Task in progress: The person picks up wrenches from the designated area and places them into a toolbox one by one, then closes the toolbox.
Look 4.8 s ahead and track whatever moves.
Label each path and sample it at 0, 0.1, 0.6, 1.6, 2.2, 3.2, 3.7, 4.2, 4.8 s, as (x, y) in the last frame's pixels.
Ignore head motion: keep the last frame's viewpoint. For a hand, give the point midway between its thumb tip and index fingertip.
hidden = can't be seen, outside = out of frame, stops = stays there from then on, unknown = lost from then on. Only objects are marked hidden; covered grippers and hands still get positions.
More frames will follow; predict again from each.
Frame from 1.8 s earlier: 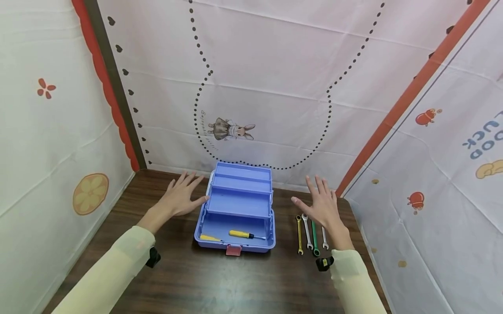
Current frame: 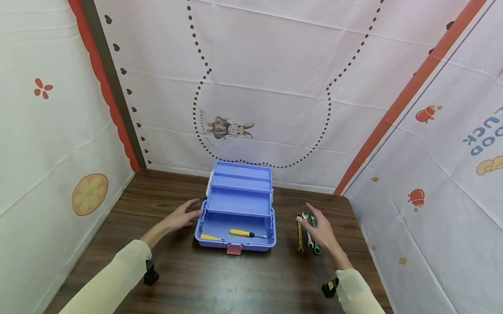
right hand: (301, 211) (300, 214) (296, 221) (292, 224) (291, 229) stops

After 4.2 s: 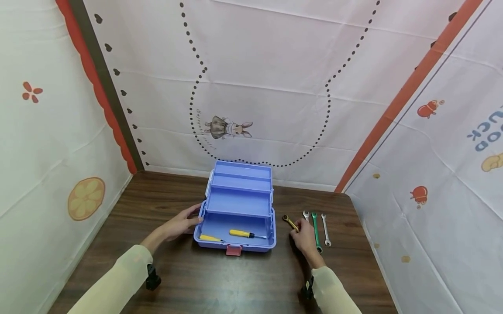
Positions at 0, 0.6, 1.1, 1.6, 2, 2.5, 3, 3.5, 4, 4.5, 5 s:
gold ratchet wrench: (296, 229) (297, 229) (296, 217) (280, 207) (268, 205) (255, 204) (247, 205) (246, 206) stops
right hand: (292, 230) (293, 229) (292, 218) (276, 209) (261, 206) (248, 205) (238, 207) (237, 208) (238, 206) (261, 207) (293, 211)

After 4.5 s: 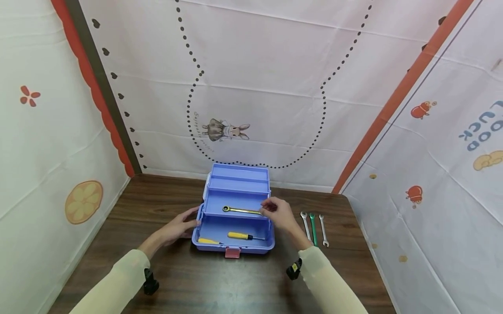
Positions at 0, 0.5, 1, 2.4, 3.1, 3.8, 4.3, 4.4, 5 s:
right hand: (259, 209) (291, 212) (304, 219) (297, 226) (296, 229) stops

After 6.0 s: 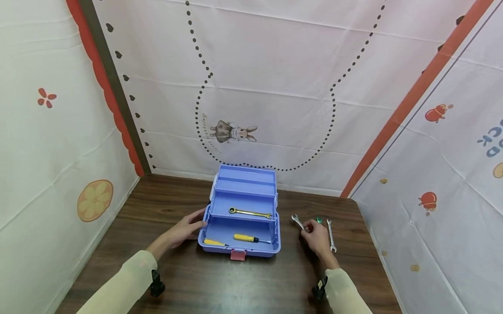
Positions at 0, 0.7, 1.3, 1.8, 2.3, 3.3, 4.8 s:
large silver wrench: (304, 229) (289, 215) (272, 211) (260, 208) (255, 207) (249, 210) (250, 214)
right hand: (302, 230) (285, 216) (267, 212) (255, 211) (248, 210) (243, 213) (244, 211)

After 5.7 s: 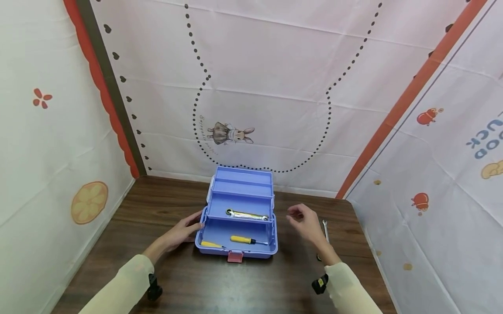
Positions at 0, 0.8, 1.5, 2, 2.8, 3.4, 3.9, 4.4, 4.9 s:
right hand: (285, 215) (321, 230) (315, 233) (314, 233) (311, 235) stops

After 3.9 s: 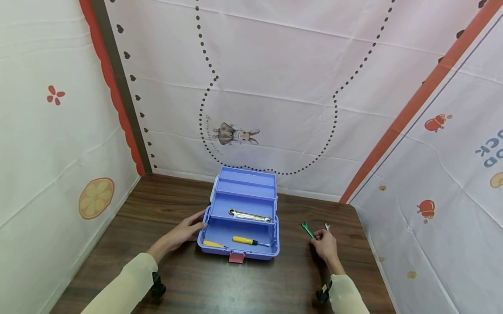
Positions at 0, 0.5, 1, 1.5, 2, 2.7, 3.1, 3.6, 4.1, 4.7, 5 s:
green ratchet wrench: (314, 237) (313, 238) (315, 238) (315, 236) (307, 230) (291, 218) (278, 212) (265, 210) (253, 208) (249, 211) (249, 211)
right hand: (312, 239) (311, 239) (312, 240) (313, 239) (304, 232) (286, 219) (273, 214) (259, 212) (245, 210) (241, 212) (242, 212)

